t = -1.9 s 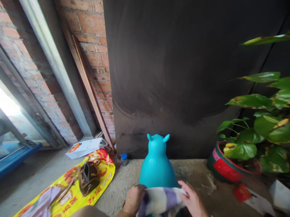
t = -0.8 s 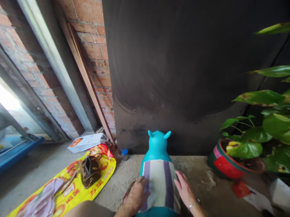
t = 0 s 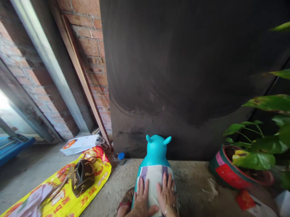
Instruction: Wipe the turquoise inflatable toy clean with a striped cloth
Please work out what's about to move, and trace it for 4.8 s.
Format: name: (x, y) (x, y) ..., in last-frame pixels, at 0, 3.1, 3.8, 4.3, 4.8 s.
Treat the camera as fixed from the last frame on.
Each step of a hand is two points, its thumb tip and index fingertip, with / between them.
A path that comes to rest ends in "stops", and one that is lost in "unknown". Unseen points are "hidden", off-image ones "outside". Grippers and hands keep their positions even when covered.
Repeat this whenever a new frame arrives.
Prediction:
white and purple striped cloth: (155, 187) (147, 193) (152, 188) (156, 201) (157, 183)
right hand: (159, 184)/(164, 175) (143, 200)/(140, 184) (155, 175)/(162, 166) (161, 207)/(172, 195) (165, 168)/(167, 162)

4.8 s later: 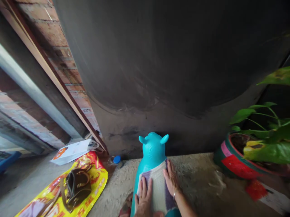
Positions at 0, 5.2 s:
white and purple striped cloth: (157, 188) (153, 209)
left hand: (159, 210)/(149, 181) outside/(139, 206)
right hand: (165, 169)/(167, 161) (157, 206)/(163, 191)

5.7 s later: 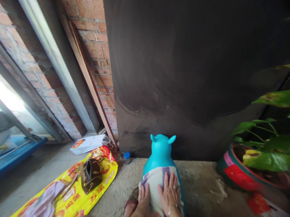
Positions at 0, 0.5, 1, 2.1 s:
white and purple striped cloth: (158, 190) (162, 197) (168, 216) (162, 195)
right hand: (161, 187)/(167, 175) (174, 185)/(170, 183) (181, 207)/(180, 212) (180, 200)/(179, 189)

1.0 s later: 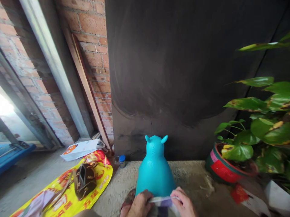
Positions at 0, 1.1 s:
white and purple striped cloth: (162, 207) (157, 191)
left hand: (150, 205)/(155, 202) (145, 205)/(146, 189)
right hand: (173, 196)/(172, 202) (173, 194)/(172, 185)

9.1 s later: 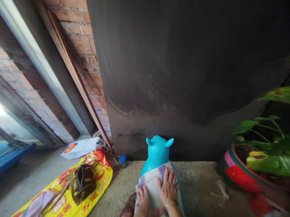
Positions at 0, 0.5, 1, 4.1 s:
white and purple striped cloth: (156, 187) (161, 198) (162, 195) (148, 193)
left hand: (156, 209)/(144, 187) (153, 214)/(150, 194) (158, 208)/(153, 186) unknown
right hand: (160, 178)/(167, 169) (168, 203)/(174, 196) (170, 183)/(171, 177) (142, 194)/(139, 181)

